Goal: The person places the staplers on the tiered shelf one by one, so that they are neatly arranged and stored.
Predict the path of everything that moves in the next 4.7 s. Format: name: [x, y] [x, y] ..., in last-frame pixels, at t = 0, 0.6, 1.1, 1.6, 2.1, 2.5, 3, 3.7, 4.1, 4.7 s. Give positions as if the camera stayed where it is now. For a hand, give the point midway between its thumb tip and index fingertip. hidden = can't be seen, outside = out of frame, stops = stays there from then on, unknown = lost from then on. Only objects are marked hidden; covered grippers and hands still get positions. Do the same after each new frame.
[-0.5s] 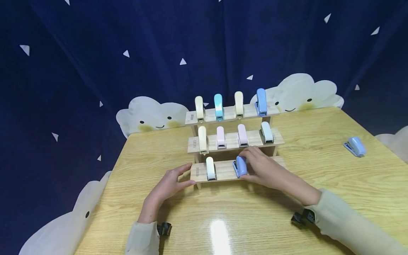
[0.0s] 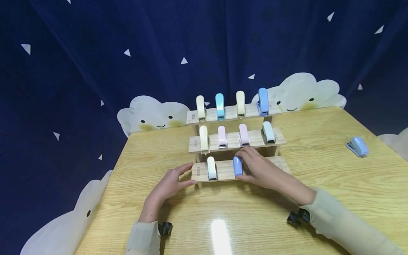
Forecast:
small blue stapler: [358, 147] [358, 147] [358, 147] [358, 147] [358, 146] [358, 147] [346, 145] [310, 151] [286, 160] hidden
right hand: [237, 166] [271, 151] [324, 137] [352, 143] [360, 148] [361, 149] [351, 148] [313, 152] [287, 159] unknown

